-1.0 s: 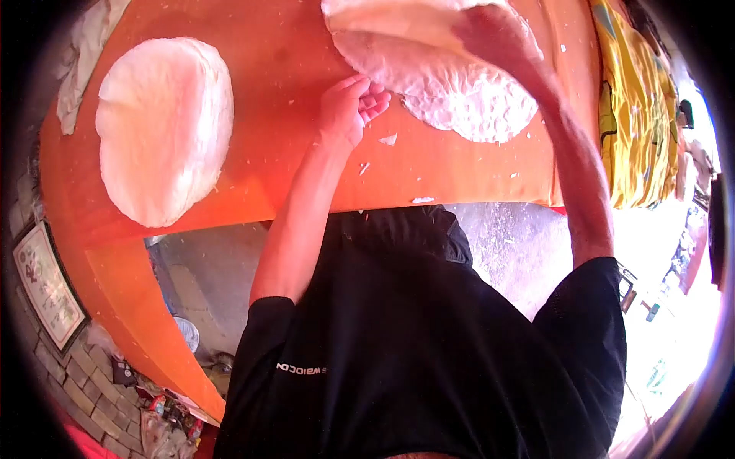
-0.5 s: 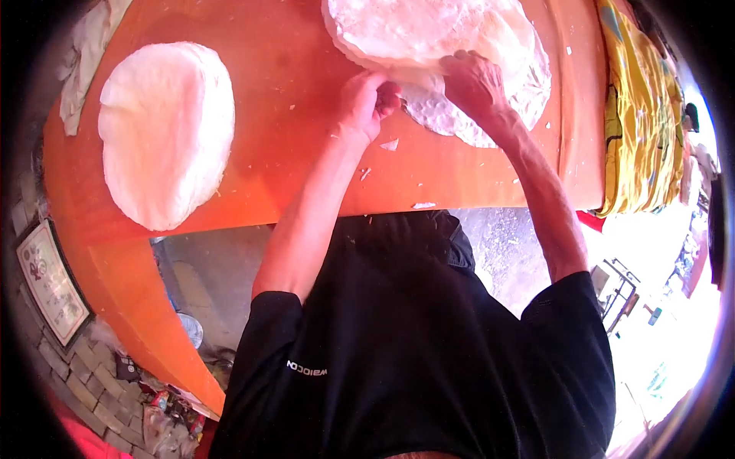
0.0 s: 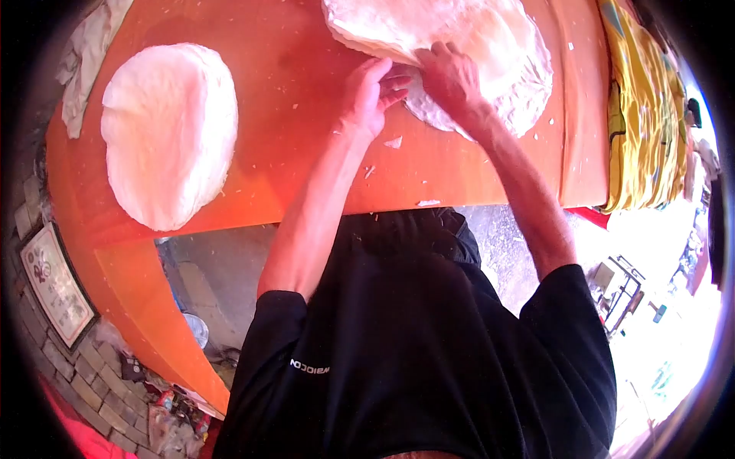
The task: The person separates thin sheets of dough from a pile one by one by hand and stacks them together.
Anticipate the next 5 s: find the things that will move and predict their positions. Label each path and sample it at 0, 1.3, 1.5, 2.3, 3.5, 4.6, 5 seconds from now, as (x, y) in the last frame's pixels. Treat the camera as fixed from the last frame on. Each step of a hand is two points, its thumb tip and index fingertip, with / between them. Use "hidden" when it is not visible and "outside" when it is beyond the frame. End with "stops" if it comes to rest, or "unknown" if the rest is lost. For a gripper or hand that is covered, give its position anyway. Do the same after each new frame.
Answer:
round stack of thin dough sheets: (430, 25) (480, 57) (478, 60) (399, 112) (369, 97) (173, 140) (160, 152)
left hand: (386, 63)/(396, 64) (425, 128)/(421, 123) (427, 125)/(422, 121) (332, 124)/(363, 107) (291, 138)/(283, 129) (123, 208)/(127, 201) (116, 207)/(128, 188)
right hand: (426, 64)/(425, 57) (487, 117)/(485, 115) (467, 116)/(471, 108) (401, 208)/(399, 199) (462, 62)/(449, 62) (199, 71)/(233, 44) (193, 70)/(209, 62)

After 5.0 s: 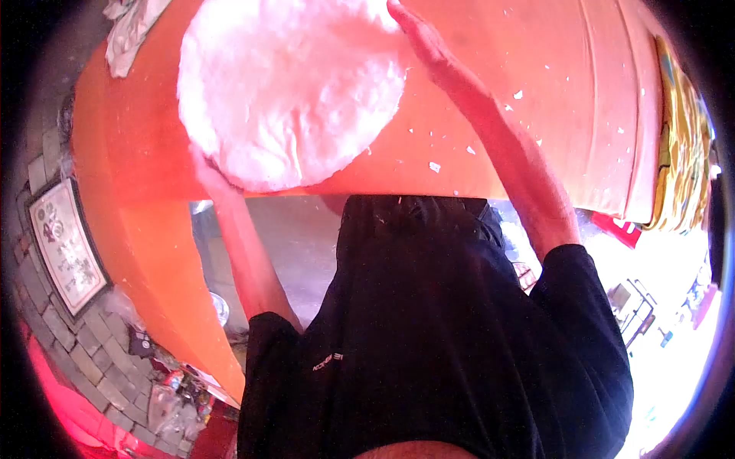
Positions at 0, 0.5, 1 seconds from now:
round stack of thin dough sheets: (292, 83) (286, 83) (276, 68)
left hand: (192, 144)/(209, 126) (180, 135)/(202, 116) (193, 85)/(221, 70)
right hand: (391, 3)/(384, 6) (411, 33)/(406, 32) (384, 79)/(394, 77)

